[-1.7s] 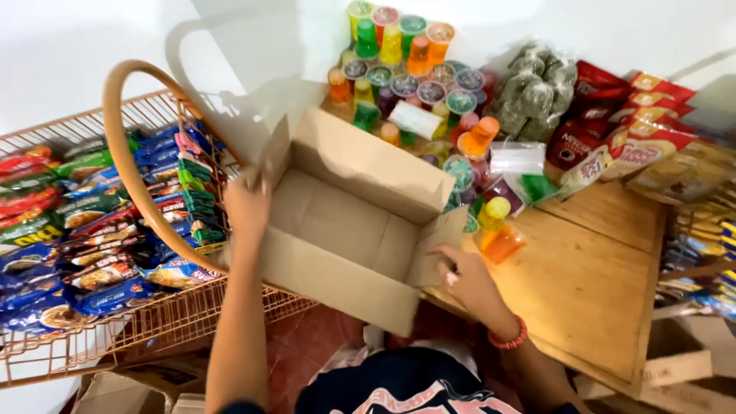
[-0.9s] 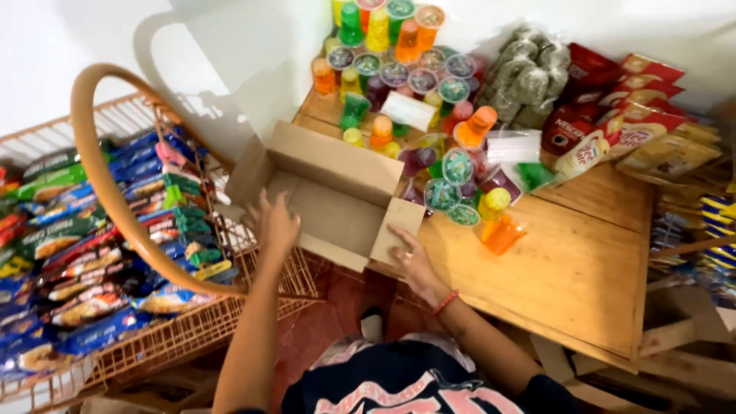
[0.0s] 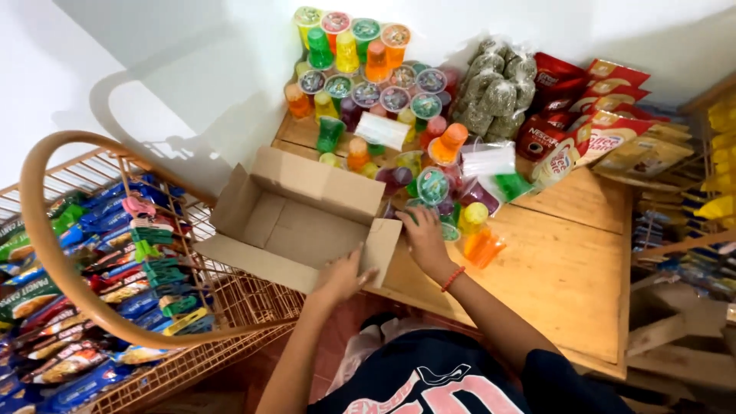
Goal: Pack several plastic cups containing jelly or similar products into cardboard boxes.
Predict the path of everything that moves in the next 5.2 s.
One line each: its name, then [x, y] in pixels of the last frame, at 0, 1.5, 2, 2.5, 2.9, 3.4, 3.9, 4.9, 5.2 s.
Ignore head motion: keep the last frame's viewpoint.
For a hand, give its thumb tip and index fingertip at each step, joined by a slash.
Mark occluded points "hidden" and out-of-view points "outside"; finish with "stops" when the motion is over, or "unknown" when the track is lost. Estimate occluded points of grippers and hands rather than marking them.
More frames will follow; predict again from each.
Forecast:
open cardboard box: [301, 228] [386, 245] [387, 252] stops
yellow jelly cup: [330, 161] [330, 161] [330, 161] [322, 160] [326, 163] [306, 117] [351, 234] [326, 258] [327, 256]
yellow jelly cup: [368, 170] [368, 170] [357, 174] [351, 171] [350, 164] [360, 133] [376, 182] [332, 233] [351, 225]
left hand: [375, 270]/[358, 241] [467, 275]/[450, 247] [342, 182]/[347, 174] [313, 168]/[315, 159] [329, 175]/[321, 148] [315, 126]/[296, 100] [354, 242]/[343, 216] [314, 253]/[316, 245] [336, 263]/[317, 225]
right hand: [411, 237]/[400, 214] [418, 164]/[408, 152] [370, 173]/[357, 168] [362, 166]/[348, 164] [365, 172]/[350, 153] [368, 139]/[369, 117] [389, 187]/[382, 167] [348, 236]/[324, 220] [360, 228]/[355, 204]

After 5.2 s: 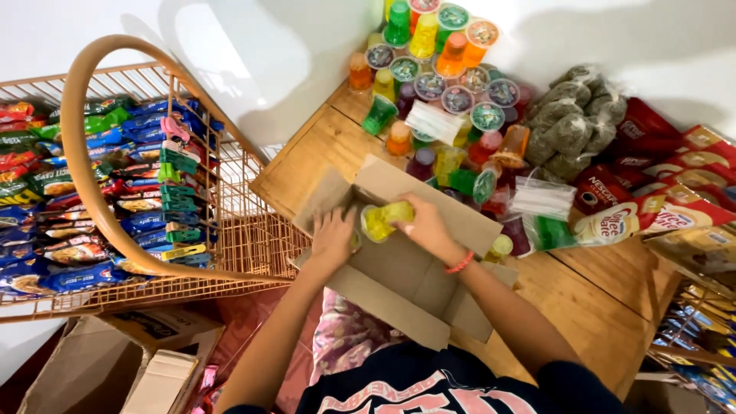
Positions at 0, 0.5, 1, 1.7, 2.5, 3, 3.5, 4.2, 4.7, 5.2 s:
yellow jelly cup: [385, 219] [370, 213] [359, 214] [384, 190] [370, 196] stops
green jelly cup: [474, 184] [474, 184] [474, 184] [474, 184] [480, 178] [448, 200] [403, 222] [375, 239] [381, 242] [378, 255]
purple jelly cup: [422, 163] [422, 163] [422, 163] [422, 163] [422, 163] [422, 163] [422, 163] [427, 168] [470, 148] [438, 246]
left hand: [357, 249]/[353, 207] [369, 230]/[373, 191] [345, 253]/[345, 215] [383, 228]/[380, 202] [439, 212]/[445, 204] [444, 195]/[441, 186] [408, 248]/[403, 210] [379, 259]/[373, 215] [371, 261]/[373, 241] [366, 275]/[377, 252]
right hand: [392, 224]/[396, 200] [388, 211]/[374, 212] [366, 224]/[371, 222] [403, 222]/[403, 225] [472, 195]/[496, 162] [465, 227]/[476, 180] [413, 229]/[401, 198] [432, 176]/[425, 156] [475, 159]/[491, 144] [451, 225]/[431, 223]

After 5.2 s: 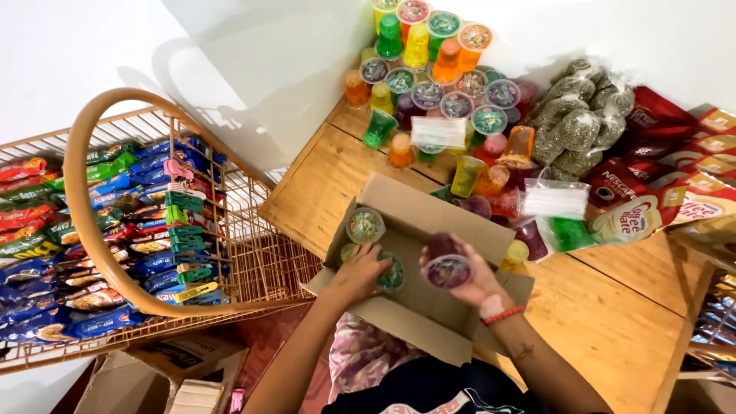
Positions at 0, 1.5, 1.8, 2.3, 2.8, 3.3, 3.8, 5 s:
open cardboard box: [416, 270] [416, 270] [416, 270] [421, 269] [425, 269] [396, 248] stops
green jelly cup: [388, 273] [389, 264] [390, 263] [384, 266] [384, 266] [365, 248] [360, 253] [365, 246]
purple jelly cup: [445, 262] [393, 239] [396, 236] [389, 222] stops
left hand: [377, 294]/[387, 270] [390, 288]/[385, 263] [390, 287]/[387, 260] [357, 259]/[353, 228] [339, 241]/[350, 215] [341, 244]/[355, 232] [336, 242]/[348, 223] [441, 200]/[448, 197]
right hand: [458, 236]/[438, 236] [399, 253]/[393, 231] [404, 250]/[398, 236] [466, 255]/[449, 223] [450, 246]/[440, 217] [396, 256]/[375, 237] [377, 273]/[354, 250] [483, 187]/[483, 180]

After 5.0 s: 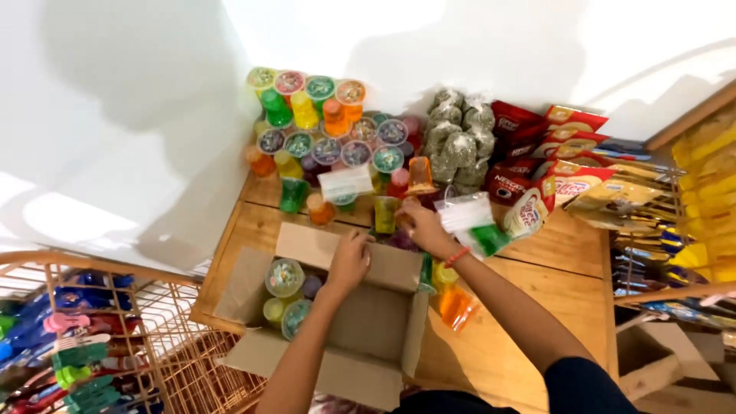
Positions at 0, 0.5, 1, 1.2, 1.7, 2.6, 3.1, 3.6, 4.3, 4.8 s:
yellow jelly cup: [385, 214] [388, 214] [381, 225] [363, 240] [317, 268] [292, 293] [280, 305] [284, 306] [286, 308] [351, 338]
green jelly cup: [372, 235] [372, 235] [375, 233] [376, 232] [379, 231] [360, 298] [324, 327] [333, 324] [335, 295] [332, 291]
left hand: [366, 246]/[372, 241] [360, 245]/[365, 236] [380, 228]/[355, 203] [365, 237]/[342, 215] [315, 263]/[297, 248] [288, 293]/[270, 271] [274, 306]/[258, 286] [283, 304]/[264, 283] [291, 309]/[264, 284] [350, 349]/[349, 321]
right hand: [402, 222]/[399, 215] [394, 204]/[389, 201] [394, 201]/[392, 196] [388, 213]/[372, 208] [384, 231]/[370, 228] [369, 286]/[351, 270] [342, 347]/[335, 328] [358, 341]/[345, 326] [360, 313]/[322, 278] [355, 306]/[318, 277]

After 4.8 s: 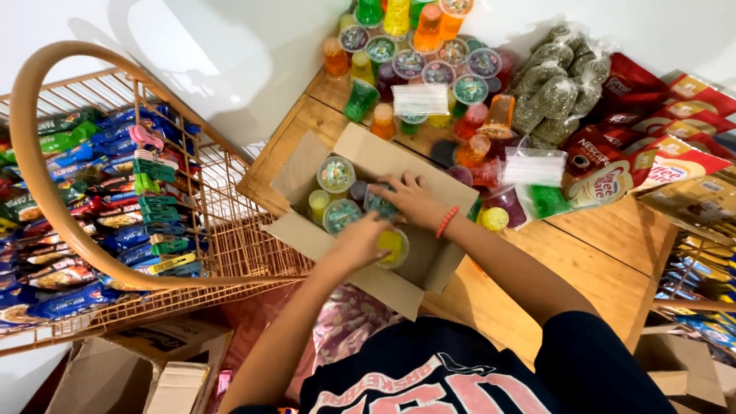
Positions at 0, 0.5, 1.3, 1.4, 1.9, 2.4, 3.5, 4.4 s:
yellow jelly cup: [390, 246] [377, 239] stops
orange jelly cup: [383, 120] [383, 120] [383, 120] [383, 120] [383, 120] [392, 119] [390, 157] [397, 188]
purple jelly cup: [460, 176] [460, 176] [460, 176] [460, 176] [460, 176] hidden hidden [450, 155]
left hand: [386, 256]/[391, 231] [377, 241]/[384, 231] [375, 239]/[374, 206] [376, 238]/[380, 205] [380, 211]/[383, 200] [380, 166]/[386, 161] [378, 139]/[382, 134] [391, 170]/[397, 170]
right hand: [396, 224]/[371, 186] [402, 221]/[377, 185] [403, 219]/[372, 191] [402, 219]/[370, 189] [408, 196]/[403, 177] [404, 150]/[393, 129] [443, 157]/[425, 145] [448, 171]/[457, 147]

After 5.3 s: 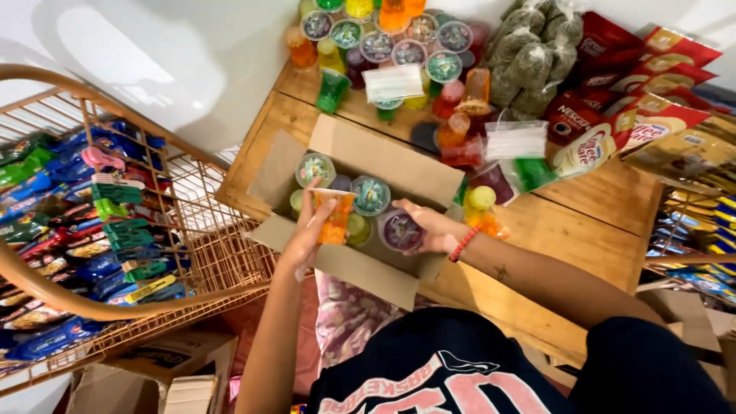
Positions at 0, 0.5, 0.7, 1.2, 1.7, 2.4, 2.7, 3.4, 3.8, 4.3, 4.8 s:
orange jelly cup: [333, 216] [336, 222] [340, 220] [381, 203] [425, 218] [399, 212] [400, 213] [393, 211] [399, 207] [396, 208] [393, 210]
purple jelly cup: [401, 230] [383, 244] [382, 242] [389, 241] stops
left hand: [332, 199]/[320, 177] [337, 207]/[325, 183] [344, 210]/[320, 180] [364, 186]/[368, 190] [401, 232]/[394, 195] [384, 262]/[379, 211] [382, 263]/[384, 222] [397, 246]/[380, 194] [401, 241]/[387, 190] [436, 202]/[445, 180] [457, 214]/[470, 186]
right hand: [402, 203]/[392, 207] [375, 214]/[382, 234] [380, 228]/[378, 237] [384, 245]/[388, 191] [432, 219]/[425, 199] [406, 228]/[388, 211] [401, 222]/[400, 201] [402, 224]/[394, 203] [407, 215]/[400, 196] [479, 205]/[478, 182] [487, 216]/[498, 189]

